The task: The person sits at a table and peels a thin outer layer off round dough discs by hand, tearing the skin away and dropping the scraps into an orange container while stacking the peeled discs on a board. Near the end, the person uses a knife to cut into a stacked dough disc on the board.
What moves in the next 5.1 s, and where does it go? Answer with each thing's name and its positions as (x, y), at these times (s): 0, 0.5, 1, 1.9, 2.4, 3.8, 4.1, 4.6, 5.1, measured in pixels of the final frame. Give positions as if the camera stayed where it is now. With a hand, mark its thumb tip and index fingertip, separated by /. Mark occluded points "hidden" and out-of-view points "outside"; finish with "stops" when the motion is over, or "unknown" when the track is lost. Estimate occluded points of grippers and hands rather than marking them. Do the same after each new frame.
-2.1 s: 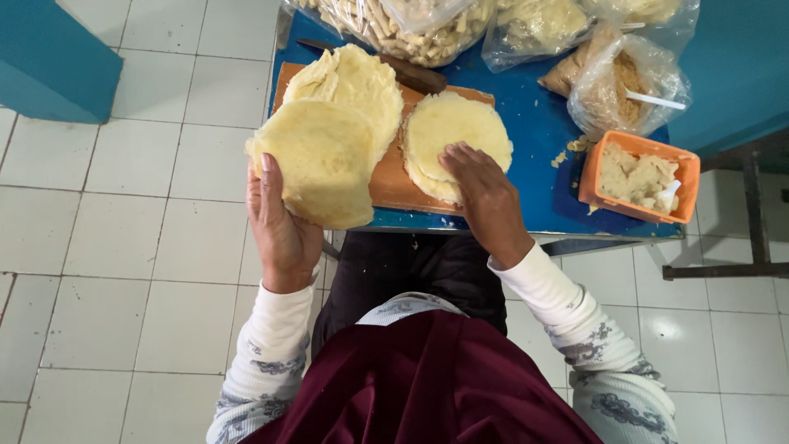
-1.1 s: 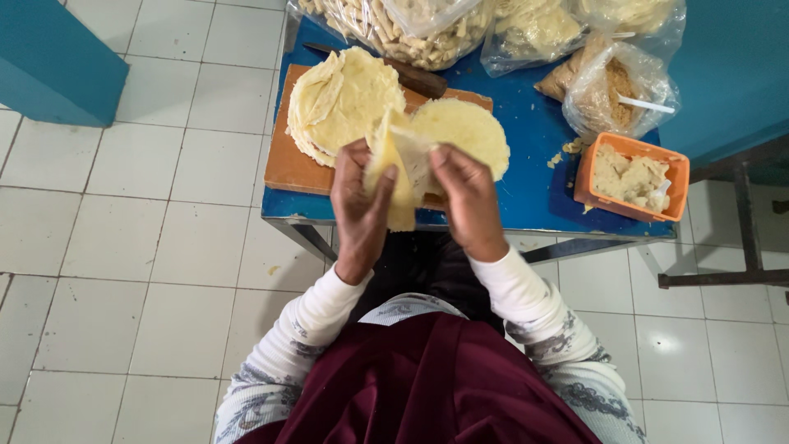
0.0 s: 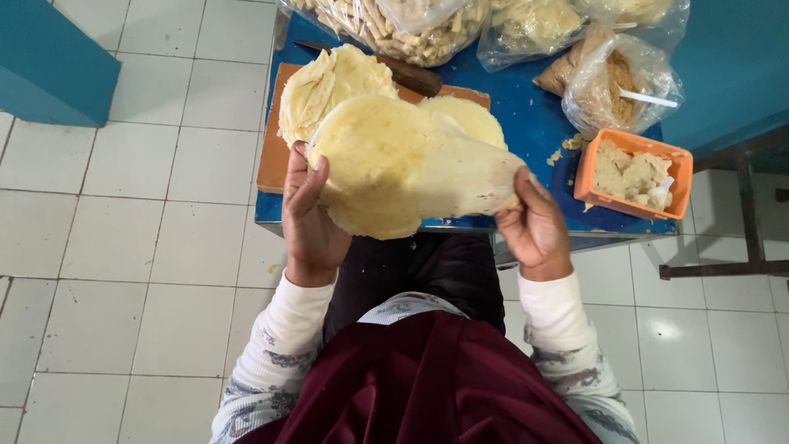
bunch of thin yellow dough wrappers: (367, 165) (330, 156) (359, 164) (400, 164) (405, 169) stops
thin round dough wrapper: (466, 173) (523, 83) (456, 141) stops
left hand: (324, 164)/(321, 127) (300, 162)/(296, 126) (329, 176)/(330, 154) (420, 189)/(401, 182) (409, 184)/(403, 187) (412, 189)/(407, 186) (413, 191)/(409, 187) (414, 196)/(411, 190) (402, 193)/(402, 193)
right hand: (527, 173)/(511, 166) (512, 129)/(507, 108) (454, 193)/(439, 162) (430, 174)/(417, 179) (433, 176)/(426, 182) (428, 181)/(423, 182) (429, 179)/(423, 182) (421, 185)/(422, 190) (420, 187)/(422, 194)

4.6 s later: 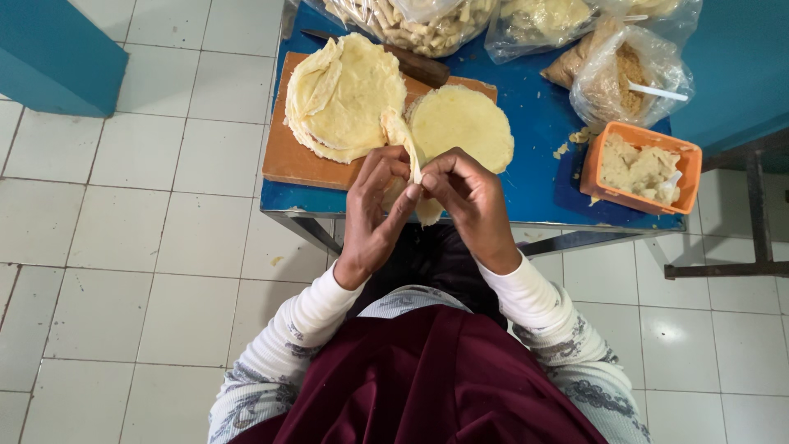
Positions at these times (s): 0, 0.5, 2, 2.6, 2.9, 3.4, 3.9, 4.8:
bunch of thin yellow dough wrappers: (409, 164) (409, 164) (403, 163) (377, 151) (340, 155) (348, 168) (394, 174) (416, 184)
thin round dough wrapper: hidden hidden (436, 167) (459, 169) (530, 158) (461, 132) stops
left hand: (419, 187)/(416, 182) (407, 184)/(407, 184) (382, 164)/(380, 157) (336, 159)/(339, 152) (290, 162)/(295, 155) (321, 178)/(324, 167) (394, 182)/(395, 182) (430, 203)/(419, 187)
right hand: (426, 177)/(426, 182) (424, 178)/(427, 186) (468, 148)/(445, 133) (502, 164)/(482, 152) (584, 145)/(566, 131) (465, 174)/(446, 148) (425, 200)/(431, 160) (450, 176)/(446, 181)

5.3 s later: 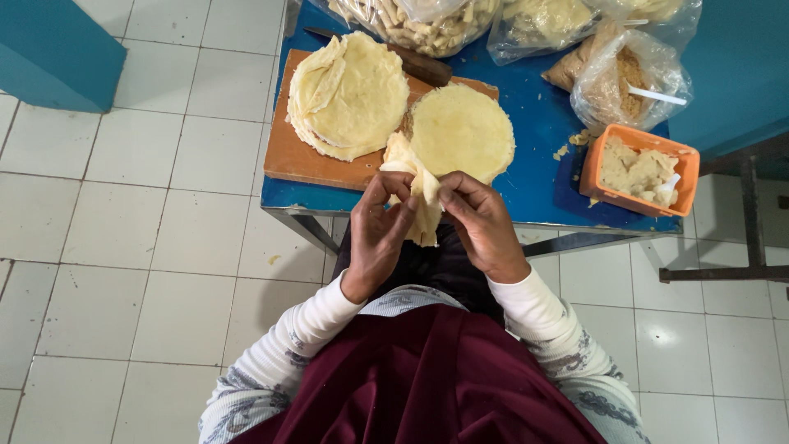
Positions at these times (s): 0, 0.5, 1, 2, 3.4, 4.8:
bunch of thin yellow dough wrappers: (417, 189) (423, 195) (428, 184) (425, 189) (427, 165) (416, 183)
left hand: (414, 200)/(409, 199) (384, 179)/(397, 168) (423, 190)/(425, 177) (399, 167)/(406, 171) (410, 193)/(416, 184) (406, 180)/(405, 152)
right hand: (446, 193)/(441, 197) (454, 176)/(449, 181) (428, 197)/(441, 177) (451, 212)/(455, 208) (454, 186)/(442, 154) (427, 165)/(429, 151)

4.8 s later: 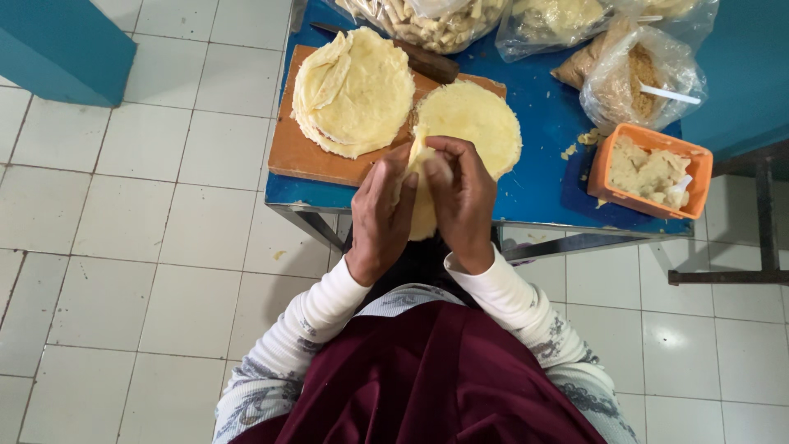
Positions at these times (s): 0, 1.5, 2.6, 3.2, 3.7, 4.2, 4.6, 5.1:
bunch of thin yellow dough wrappers: (420, 181) (403, 169) (400, 163) (390, 158) (351, 130) (310, 131) (287, 142) (321, 174)
torn thin dough wrapper: hidden (447, 150) (449, 162) (449, 170) (445, 175) (473, 181) (603, 107) (468, 130)
left hand: (411, 177)/(410, 150) (382, 158)/(380, 145) (368, 128)/(374, 121) (357, 128)/(361, 116) (291, 120)/(318, 82) (242, 125)/(251, 92) (228, 129)/(229, 96) (278, 152)/(277, 127)
right hand: (432, 163)/(434, 148) (426, 178)/(435, 138) (442, 178)/(437, 150) (484, 153)/(449, 139) (510, 181)/(486, 162) (565, 187)/(543, 172) (666, 81)/(648, 57) (459, 172)/(442, 141)

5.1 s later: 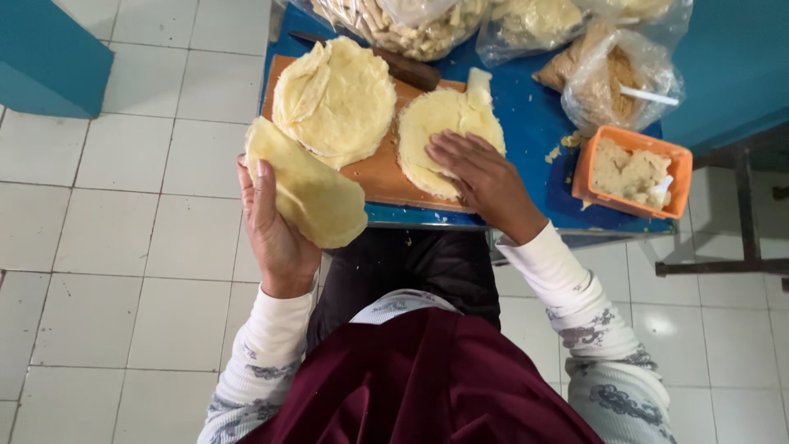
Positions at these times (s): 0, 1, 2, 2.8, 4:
bunch of thin yellow dough wrappers: (306, 185) (384, 204) (377, 171) (408, 138) (409, 204)
small dough scrap: (478, 86) (480, 93) (548, 147) stops
left hand: (261, 165)/(259, 139) (443, 194)/(474, 158) (367, 130)/(341, 100) (400, 167)/(391, 126) (415, 183)/(407, 175)
right hand: (446, 177)/(428, 146) (488, 82)/(489, 77) (454, 150)/(446, 142) (403, 166)/(414, 146) (429, 183)/(426, 184)

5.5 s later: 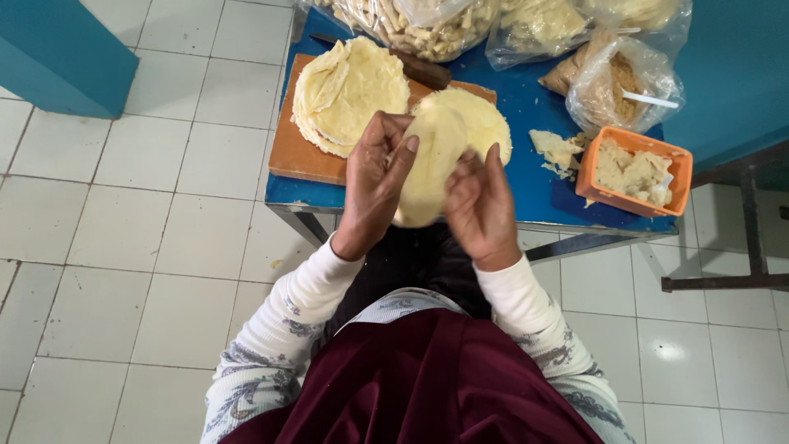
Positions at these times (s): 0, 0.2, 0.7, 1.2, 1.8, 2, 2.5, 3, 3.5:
bunch of thin yellow dough wrappers: (428, 164) (433, 169) (425, 175) (376, 153) (329, 146) (334, 153) (384, 159) (417, 210) (451, 201)
thin round dough wrapper: hidden hidden (458, 163) (472, 168) (576, 126) (462, 132) stops
left hand: (416, 139)/(406, 146) (430, 138)/(416, 142) (422, 135)/(407, 140) (325, 103)/(336, 107) (295, 98)/(300, 115) (303, 108)/(305, 124) (386, 143)/(392, 148) (407, 218)/(387, 163) (404, 222)/(411, 209)
right hand: (493, 145)/(452, 142) (471, 158)/(445, 142) (486, 164)/(462, 157) (522, 185)/(506, 172) (604, 125)/(586, 114) (454, 160)/(447, 145) (433, 208)/(435, 160) (463, 194)/(438, 189) (499, 191)/(475, 189)

